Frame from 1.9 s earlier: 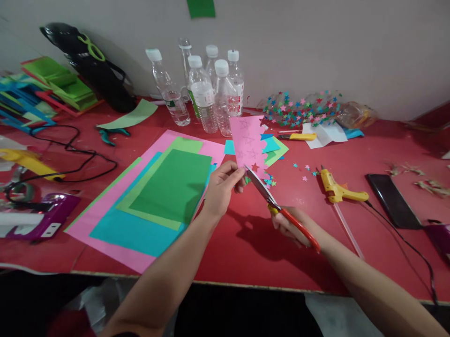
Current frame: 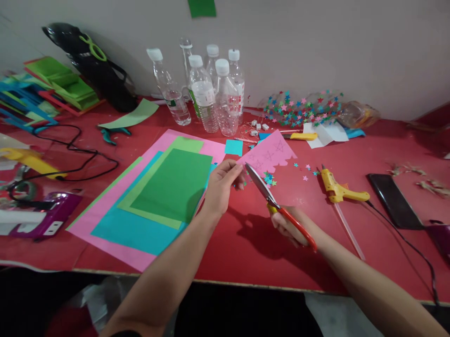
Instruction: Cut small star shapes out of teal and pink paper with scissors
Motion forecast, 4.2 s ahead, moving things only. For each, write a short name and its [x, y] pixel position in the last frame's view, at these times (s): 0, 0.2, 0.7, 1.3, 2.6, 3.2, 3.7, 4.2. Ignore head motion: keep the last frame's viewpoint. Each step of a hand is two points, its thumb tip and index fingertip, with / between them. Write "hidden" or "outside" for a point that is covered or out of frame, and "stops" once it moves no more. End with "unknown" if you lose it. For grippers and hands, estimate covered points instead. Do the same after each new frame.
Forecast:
pink paper piece with star outlines and cutouts: [269, 153] [270, 157] [269, 175] [266, 182] [266, 182] [264, 183] [266, 180] [269, 177]
right hand: [269, 215]/[279, 227] [266, 217]/[278, 226] [273, 217]/[282, 227] [273, 219]/[285, 229] [273, 217]/[284, 227] [275, 215]/[285, 228] stops

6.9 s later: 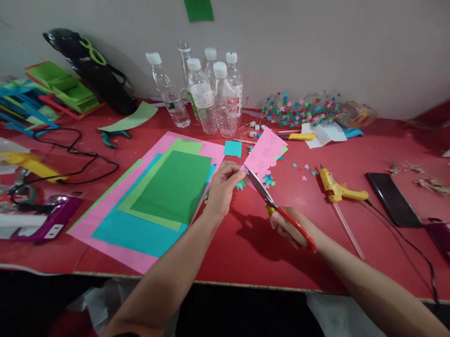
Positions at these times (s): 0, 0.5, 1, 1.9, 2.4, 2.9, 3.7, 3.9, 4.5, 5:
red-handled scissors: [273, 205] [280, 194] [295, 182] [292, 185] [297, 186] [297, 186] [281, 206] stops
pink paper piece with star outlines and cutouts: [265, 154] [259, 165] [268, 213] [261, 210] stops
small pink paper star: hidden hidden hidden [278, 203] [279, 200] [278, 200] [246, 167] [243, 166] [249, 171] [249, 170]
left hand: [244, 172]/[244, 177] [242, 170]/[240, 174] [254, 201]/[252, 204] [279, 206]/[276, 209] [279, 202]/[275, 203] [279, 203]/[275, 204] [244, 170]/[241, 172] [241, 168]/[240, 171] [247, 173]/[247, 174] [247, 173]/[247, 176]
right hand: [270, 211]/[276, 228] [278, 201]/[279, 217] [287, 187]/[289, 201] [278, 202]/[286, 207] [280, 198]/[284, 204] [279, 198]/[285, 206] [277, 222]/[281, 226] [277, 224]/[281, 227] [274, 220]/[285, 228] [273, 217]/[282, 227]

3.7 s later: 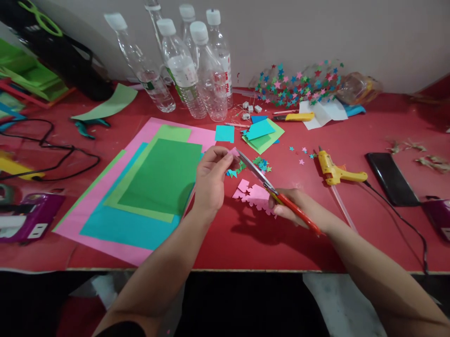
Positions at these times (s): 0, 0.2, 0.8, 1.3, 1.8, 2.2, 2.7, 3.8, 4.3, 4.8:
red-handled scissors: [275, 192] [274, 191] [273, 192] [273, 192] [273, 192] [273, 191] [273, 191] [272, 191] [272, 191] [289, 168]
small pink paper star: [235, 153] [232, 151] [239, 156] [239, 156] [239, 156] [239, 156] [239, 156] [240, 156] [239, 155] [243, 160]
left hand: [233, 155]/[230, 158] [230, 153]/[229, 156] [237, 158]/[237, 160] [237, 159]/[237, 162] [237, 159]/[236, 162] [236, 159]/[234, 163] [236, 159]/[236, 163] [236, 160]/[235, 162] [236, 159]/[234, 162] [244, 160]/[242, 164]
right hand: [270, 210]/[275, 213] [271, 211]/[276, 213] [267, 207]/[280, 214] [267, 205]/[277, 214] [268, 202]/[277, 214] [267, 203]/[278, 214] [266, 201]/[278, 214] [267, 202]/[276, 214] [266, 202]/[277, 213] [281, 175]/[285, 190]

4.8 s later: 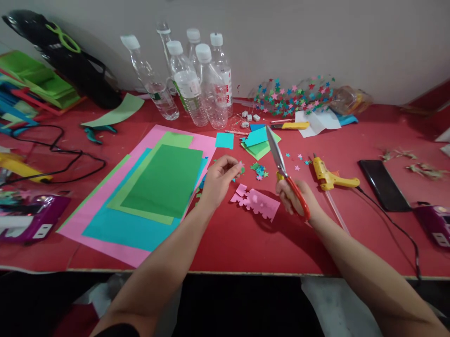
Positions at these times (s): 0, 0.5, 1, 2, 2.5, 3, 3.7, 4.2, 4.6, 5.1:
red-handled scissors: [284, 173] [294, 167] [296, 168] [273, 180] [287, 172] [282, 181] [271, 193] stops
pink paper piece with star outlines and cutouts: [257, 202] [257, 202] [257, 202] [259, 204] [262, 187] [257, 187] [229, 161] stops
small pink paper star: [241, 166] [260, 176] hidden hidden hidden hidden hidden hidden hidden hidden
left hand: [242, 166]/[240, 170] [257, 173]/[257, 178] [258, 177]/[260, 166] [251, 197]/[251, 193] [249, 170]/[246, 161] [265, 192]/[265, 188] [238, 165]/[235, 164] [238, 164]/[237, 167] stops
right hand: [276, 180]/[281, 195] [286, 170]/[286, 187] [285, 171]/[288, 186] [268, 190]/[278, 194] [273, 188]/[280, 192] [267, 193]/[273, 197] [264, 207]/[279, 210] [262, 208]/[279, 212] [262, 206]/[276, 214] [259, 204]/[275, 214]

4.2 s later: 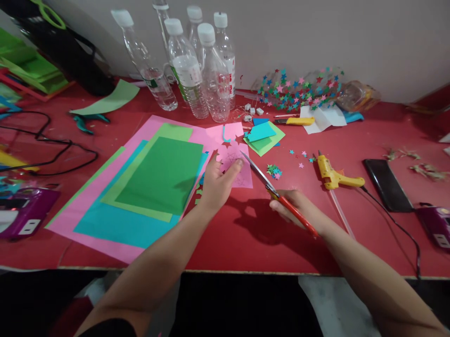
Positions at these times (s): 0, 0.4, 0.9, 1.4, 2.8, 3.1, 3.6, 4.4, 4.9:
pink paper piece with star outlines and cutouts: [233, 156] [232, 156] [232, 157] [232, 157] [244, 165] [245, 165] [243, 163] [231, 151] [228, 148]
left hand: [243, 160]/[241, 163] [243, 160]/[239, 167] [243, 161]/[240, 166] [244, 161]/[238, 168] [243, 159]/[239, 166] [243, 159]/[241, 169] [243, 158]/[238, 163] [238, 159]/[236, 150] [239, 153]/[237, 153]
right hand: [266, 207]/[283, 211] [266, 205]/[280, 213] [264, 203]/[279, 213] [264, 202]/[281, 212] [264, 204]/[270, 218] [263, 204]/[271, 218] [263, 204]/[275, 215] [263, 200]/[277, 209] [265, 201]/[283, 208]

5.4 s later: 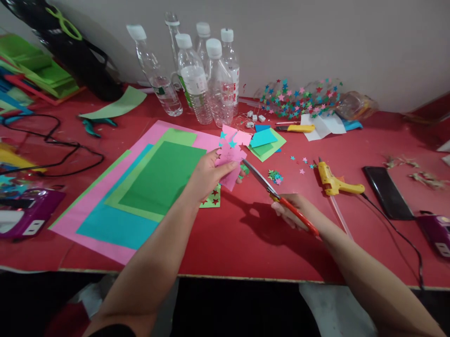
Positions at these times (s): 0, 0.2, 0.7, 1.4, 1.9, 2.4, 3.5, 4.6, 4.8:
pink paper piece with star outlines and cutouts: [231, 156] [240, 149] [247, 140] [234, 148] [234, 148] [234, 148] [237, 151] [243, 154] [242, 154]
left hand: [239, 161]/[238, 158] [232, 158]/[239, 152] [238, 161]/[243, 157] [237, 158]/[235, 168] [237, 159]/[236, 168] [237, 160]/[235, 168] [238, 158]/[235, 157] [246, 165]/[246, 164] [246, 165]/[246, 164]
right hand: [268, 205]/[281, 215] [272, 197]/[279, 213] [270, 201]/[279, 214] [267, 209]/[280, 219] [266, 210]/[278, 219] [267, 210]/[280, 218] [273, 203]/[278, 217] [269, 203]/[273, 219] [267, 204]/[275, 219]

